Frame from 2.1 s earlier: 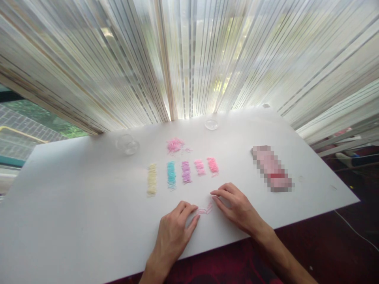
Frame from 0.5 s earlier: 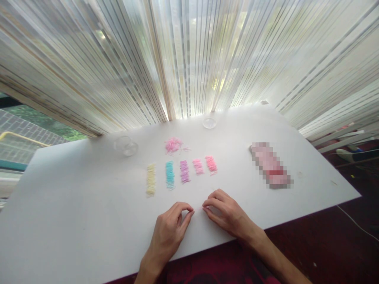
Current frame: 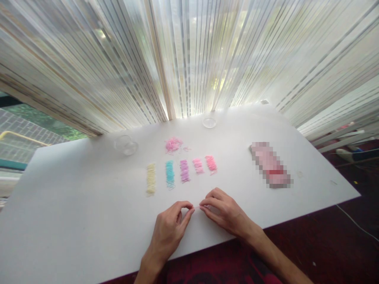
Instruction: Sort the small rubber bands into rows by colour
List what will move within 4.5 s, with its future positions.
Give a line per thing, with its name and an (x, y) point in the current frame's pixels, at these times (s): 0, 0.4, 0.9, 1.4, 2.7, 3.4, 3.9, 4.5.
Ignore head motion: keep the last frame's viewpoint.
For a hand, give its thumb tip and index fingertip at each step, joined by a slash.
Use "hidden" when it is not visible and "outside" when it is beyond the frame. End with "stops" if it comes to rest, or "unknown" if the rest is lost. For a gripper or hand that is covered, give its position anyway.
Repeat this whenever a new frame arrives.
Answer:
small pink rubber band: (197, 207) (214, 174) (214, 172) hidden hidden hidden hidden hidden
small light pink rubber band: (202, 207) (202, 207) (202, 207) (204, 206) (200, 174) (199, 174) hidden hidden
left hand: (192, 210)/(192, 209) (190, 211)/(191, 207) (192, 211)/(195, 211) (198, 206)/(200, 207) (190, 203)/(192, 200) (192, 204)/(195, 202) (203, 205)/(204, 202) (200, 197)/(202, 199)
right hand: (203, 207)/(199, 207) (219, 180)/(215, 179) (220, 171)/(216, 169) (223, 183)/(217, 181) (205, 175)/(202, 175) (205, 179)/(199, 177) (214, 198)/(209, 197) (211, 197)/(207, 195)

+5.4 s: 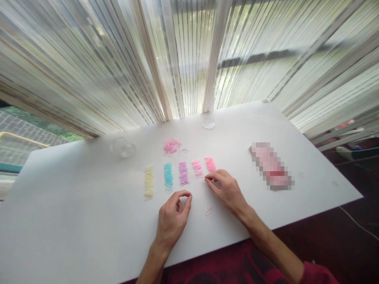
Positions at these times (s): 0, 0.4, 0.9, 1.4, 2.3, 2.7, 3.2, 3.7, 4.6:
small pink rubber band: (203, 179) (214, 174) (214, 174) hidden hidden hidden hidden hidden hidden
small pink rubber band: (208, 211) (208, 211) (208, 211) (209, 208) (201, 178) (214, 174) (214, 174) hidden hidden
left hand: (189, 198)/(189, 196) (189, 200)/(189, 198) (188, 200)/(189, 198) (207, 213)/(209, 214) (197, 210)/(199, 205) (197, 209)/(199, 205) (197, 209)/(200, 208) (190, 210)/(193, 209) (170, 151)/(169, 145)
right hand: (207, 179)/(205, 180) (218, 174)/(215, 173) (222, 172)/(218, 170) (216, 209)/(211, 207) (207, 175)/(203, 176) (220, 172)/(217, 173) (219, 172)/(216, 172) (225, 173)/(221, 170) (176, 148)/(177, 144)

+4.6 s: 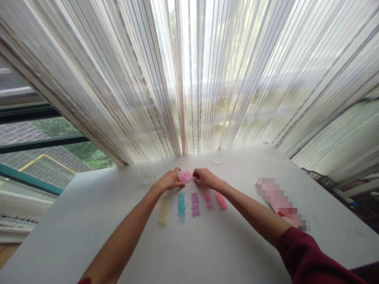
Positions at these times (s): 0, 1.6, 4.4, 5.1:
pile of pink and purple rubber bands: (185, 177) hidden (207, 241) (207, 241)
left hand: (184, 180)/(183, 175) (196, 176)/(196, 170) (183, 180)/(184, 181) (196, 236)/(199, 234)
right hand: (190, 178)/(190, 175) (226, 181)/(223, 184) unknown

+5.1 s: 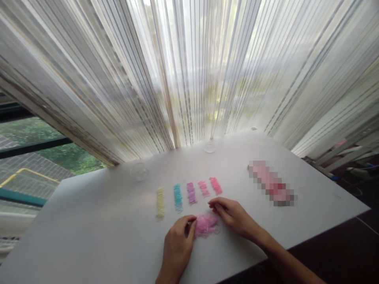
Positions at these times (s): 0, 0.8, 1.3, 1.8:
left hand: (194, 223)/(197, 220) (202, 215)/(206, 210) (206, 220)/(212, 216) (213, 233)/(211, 216)
right hand: (214, 205)/(208, 207) (219, 213)/(214, 211) (219, 217)/(217, 219) (221, 217)/(218, 220)

